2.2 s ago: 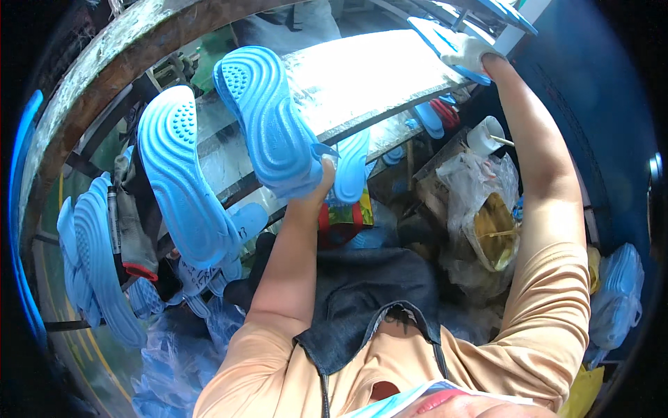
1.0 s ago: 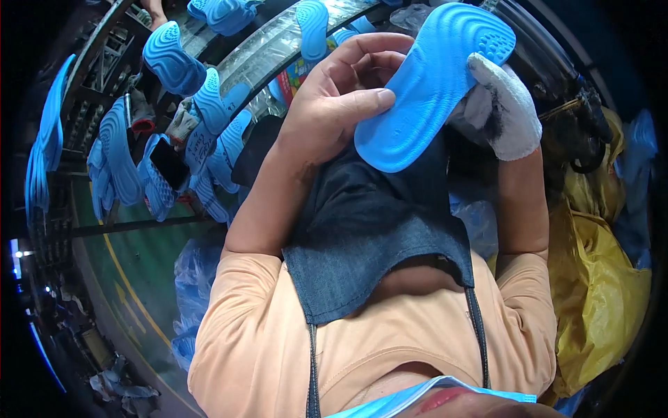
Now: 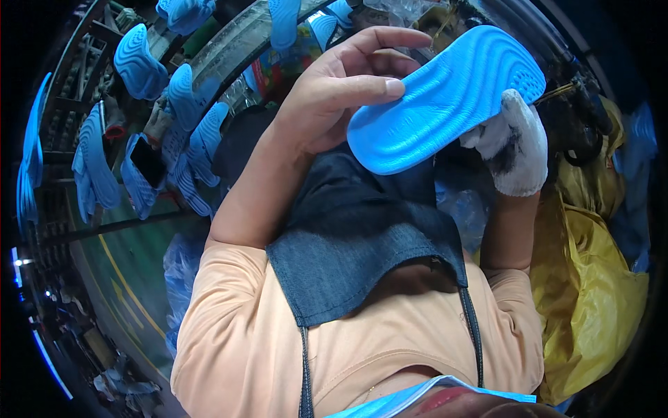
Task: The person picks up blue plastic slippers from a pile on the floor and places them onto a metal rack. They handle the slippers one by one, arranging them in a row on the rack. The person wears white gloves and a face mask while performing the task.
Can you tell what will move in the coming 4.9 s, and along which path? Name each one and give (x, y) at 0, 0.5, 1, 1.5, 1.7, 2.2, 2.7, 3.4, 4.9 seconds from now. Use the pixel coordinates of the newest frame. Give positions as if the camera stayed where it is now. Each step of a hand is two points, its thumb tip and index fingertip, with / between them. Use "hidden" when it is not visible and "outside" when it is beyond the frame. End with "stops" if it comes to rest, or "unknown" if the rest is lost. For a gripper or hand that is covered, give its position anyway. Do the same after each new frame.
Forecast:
blue foam insole: (447, 100) (438, 108) (431, 106) (424, 114) (423, 114) (417, 107) (414, 111) (409, 111) (451, 76)
left hand: (401, 91)/(423, 45) (405, 92)/(422, 63) (394, 90)/(412, 57) (391, 93)/(410, 66) (394, 105)/(409, 73) (394, 125)/(407, 69) (397, 127)/(409, 69) (388, 122)/(400, 74) (408, 131)/(433, 66)
right hand: (511, 90)/(476, 77) (496, 103)/(466, 88) (485, 107)/(457, 99) (468, 126)/(450, 110) (463, 120)/(447, 108) (457, 111)/(438, 103) (448, 115)/(435, 111) (448, 113)/(432, 108) (427, 100)/(423, 94)

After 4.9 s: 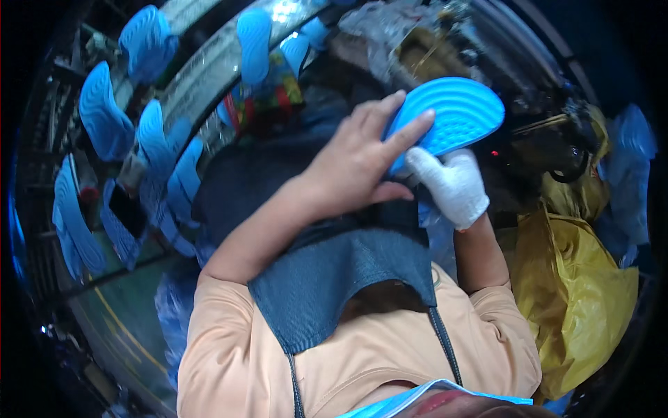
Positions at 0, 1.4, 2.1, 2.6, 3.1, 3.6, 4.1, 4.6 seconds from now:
blue foam insole: (444, 118) (525, 24) outside outside hidden hidden hidden hidden
blue foam insole: (254, 45) (256, 35) (264, 38) (263, 39) (319, 63) (380, 145) (428, 150) (494, 111)
left hand: (398, 178)/(426, 112) (278, 53)/(258, 41) (272, 52)/(262, 41) (280, 53)/(260, 39) (332, 97)/(315, 32) (343, 212)/(328, 106) (382, 213)/(376, 105) (454, 166)/(478, 96)
right hand: (418, 148)/(412, 137) (531, 13)/(526, 13) outside outside (378, 56)/(357, 69) (442, 121)/(423, 105) (485, 143)/(463, 116) (461, 146)/(456, 130)

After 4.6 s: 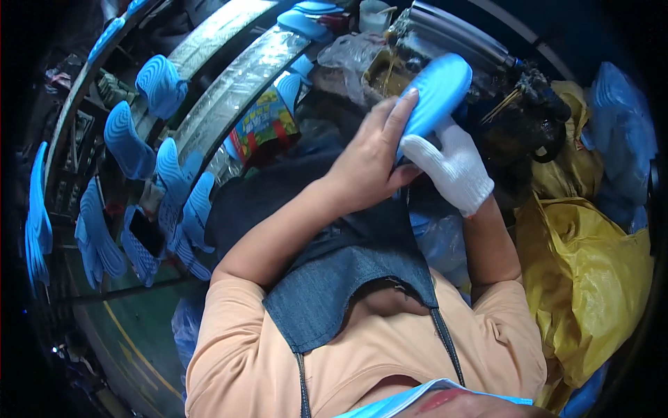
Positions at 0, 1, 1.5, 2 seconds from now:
blue foam insole: (431, 102) (473, 70) outside outside
left hand: (415, 160)/(418, 94) (344, 129)/(350, 133) (342, 129)/(350, 131) (330, 127)/(341, 127)
right hand: (414, 140)/(414, 129) (471, 30)/(465, 31) outside outside

